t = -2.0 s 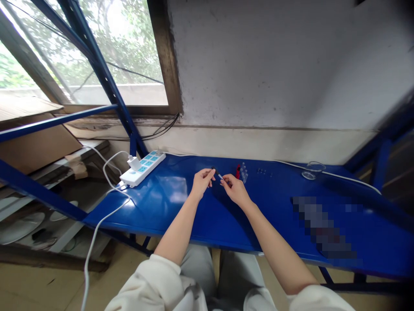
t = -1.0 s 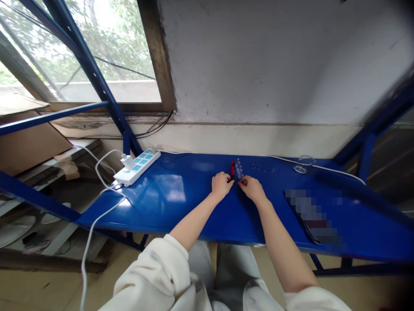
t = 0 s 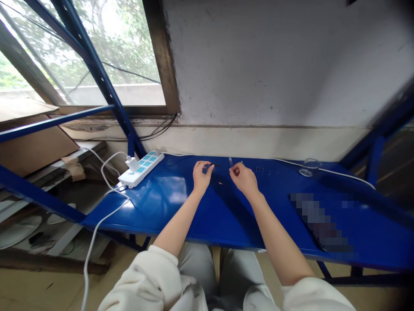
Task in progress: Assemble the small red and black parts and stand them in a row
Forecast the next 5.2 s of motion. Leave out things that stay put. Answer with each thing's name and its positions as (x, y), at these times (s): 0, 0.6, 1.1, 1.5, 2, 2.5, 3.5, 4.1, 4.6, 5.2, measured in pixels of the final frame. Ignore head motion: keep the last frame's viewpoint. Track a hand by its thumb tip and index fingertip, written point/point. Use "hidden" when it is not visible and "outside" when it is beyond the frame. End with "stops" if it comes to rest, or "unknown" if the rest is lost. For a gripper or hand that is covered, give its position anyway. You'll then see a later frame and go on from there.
small black cap: (211, 165) (210, 169) (213, 169) (216, 173) (215, 174) (215, 174) (195, 171) stops
small clear tube: (231, 162) (219, 172) (220, 175) (220, 176) (219, 177) (218, 176) hidden hidden hidden hidden
left hand: (212, 167)/(212, 165) (208, 170)/(207, 168) (212, 173)/(213, 164) (216, 175)/(218, 168) (216, 174)/(215, 172) (218, 176)/(217, 177) (196, 175)/(195, 175) (206, 172)/(203, 166) (235, 185)/(240, 172) (232, 178)/(234, 176)
right hand: (232, 170)/(233, 172) (222, 178)/(222, 180) (222, 180)/(223, 181) (222, 179)/(223, 180) (221, 179)/(221, 180) (219, 179)/(220, 180) (245, 164)/(243, 160) (250, 183)/(250, 179) (243, 182)/(245, 180) (243, 181)/(244, 180)

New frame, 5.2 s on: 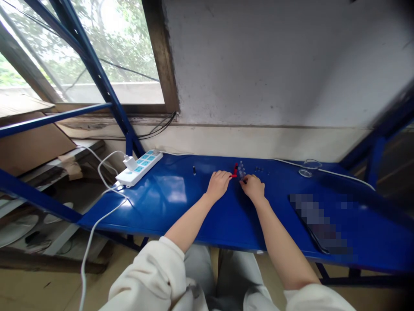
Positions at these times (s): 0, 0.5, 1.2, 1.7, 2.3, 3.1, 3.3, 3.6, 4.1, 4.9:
small red cap: (234, 176) (233, 174) (233, 176) (224, 175) (201, 169) stops
left hand: (231, 178)/(233, 176) (229, 177)/(231, 174) (229, 177)/(233, 173) (222, 170)/(222, 171) (197, 166)/(201, 167) (196, 166)/(199, 167) (196, 166)/(200, 167) (197, 167)/(200, 167) (224, 172)/(229, 164) (228, 174)/(228, 174)
right hand: (242, 181)/(244, 180) (237, 181)/(237, 183) (235, 179)/(235, 179) (227, 181)/(226, 179) (227, 182)/(224, 182) (228, 182)/(225, 183) (228, 181)/(225, 182) (235, 179)/(235, 183) (242, 180)/(243, 180) (242, 177)/(243, 176)

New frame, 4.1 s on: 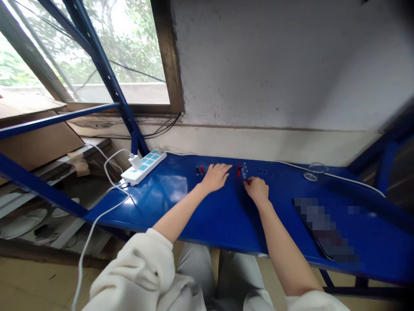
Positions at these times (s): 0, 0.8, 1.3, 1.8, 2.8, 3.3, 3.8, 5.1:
small red cap: (239, 174) (231, 175) (226, 174) (227, 174) (231, 180) (230, 180) (208, 170) hidden
small clear tube: (245, 177) (244, 175) (236, 177) (233, 178) hidden hidden hidden hidden
left hand: (227, 173)/(232, 166) (230, 175)/(231, 175) (224, 176)/(223, 175) (223, 176)/(223, 175) (228, 180)/(231, 177) (228, 177)/(229, 177) (206, 168)/(208, 167) (213, 165)/(215, 159)
right hand: (245, 182)/(246, 182) (245, 178)/(246, 178) (238, 180)/(238, 182) (234, 182)/(235, 184) (233, 181)/(233, 182) (231, 182)/(231, 183) (231, 182)/(229, 183) (243, 182)/(243, 181)

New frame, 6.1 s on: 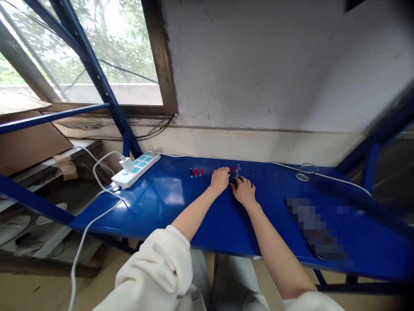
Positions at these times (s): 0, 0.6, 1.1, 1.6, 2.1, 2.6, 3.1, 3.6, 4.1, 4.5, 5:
small black cap: (231, 175) (213, 181) (215, 177) (218, 181) (218, 180) (218, 176) (204, 173) stops
small red cap: (234, 169) (234, 169) (234, 169) (234, 169) (234, 169) (234, 169) (234, 169) (234, 169) (233, 170) (221, 175) (218, 176)
small clear tube: (237, 175) (236, 175) (225, 177) (227, 179) (223, 180) hidden hidden hidden hidden hidden hidden
small clear tube: hidden (237, 167) (237, 167) (237, 167) (237, 167) (237, 167) (237, 167) (237, 167) (233, 170) (229, 171) (225, 174)
left hand: (228, 175)/(230, 174) (214, 180)/(213, 179) (213, 178)/(210, 177) (217, 181)/(215, 179) (215, 179)/(214, 177) (199, 171)/(199, 170) (192, 171)/(193, 171) (195, 171)/(197, 172) (220, 187)/(223, 188) (217, 184)/(220, 170) (214, 180)/(215, 177)
right hand: (233, 184)/(235, 177) (231, 182)/(234, 176) (233, 176)/(231, 175) (229, 177)/(228, 177) (224, 181)/(222, 178) (216, 179)/(217, 180) (205, 177)/(206, 176) (217, 179)/(220, 179) (231, 172)/(233, 171) (222, 175)/(221, 175) (223, 178)/(222, 177)

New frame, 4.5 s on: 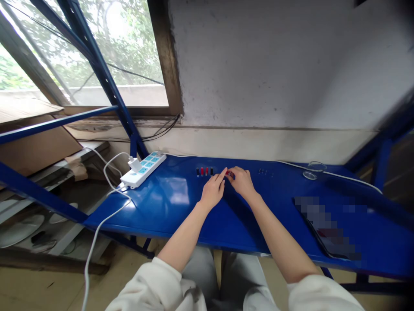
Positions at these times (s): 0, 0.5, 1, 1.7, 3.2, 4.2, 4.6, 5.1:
small red cap: (229, 174) (225, 175) (226, 175) (230, 177) (217, 172) stops
left hand: (225, 183)/(228, 169) (221, 179)/(222, 176) (221, 178)/(222, 174) (225, 182)/(228, 172) (225, 183)/(226, 187) (223, 180)/(225, 185) (215, 175)/(217, 178) (208, 171)/(212, 174)
right hand: (229, 174)/(228, 174) (230, 177)/(229, 176) (233, 177)/(230, 174) (230, 179)/(229, 175) (239, 179)/(236, 179) (238, 181)/(234, 181) (234, 181)/(232, 180) (216, 178)/(217, 175)

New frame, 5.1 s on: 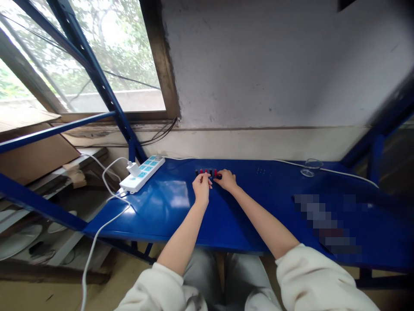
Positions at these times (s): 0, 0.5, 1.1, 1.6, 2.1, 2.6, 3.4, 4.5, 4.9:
small red cap: (215, 174) (221, 173) (226, 177) (225, 178) (218, 176) (221, 180) (244, 171) (240, 167) (239, 168)
small clear tube: hidden hidden hidden hidden (225, 171) (223, 179) hidden hidden (244, 165)
left hand: (207, 173)/(210, 176) (218, 175)/(211, 167) (223, 178)/(221, 176) (221, 176)/(222, 183) (214, 173)/(215, 176) (219, 176)/(221, 178) (222, 185)/(225, 186) stops
right hand: (215, 179)/(216, 176) (222, 175)/(221, 175) (235, 172)/(231, 180) (231, 174)/(233, 185) (232, 172)/(229, 175) (221, 184)/(221, 185) (239, 172)/(241, 173) (241, 170)/(241, 169) (242, 171)/(242, 169)

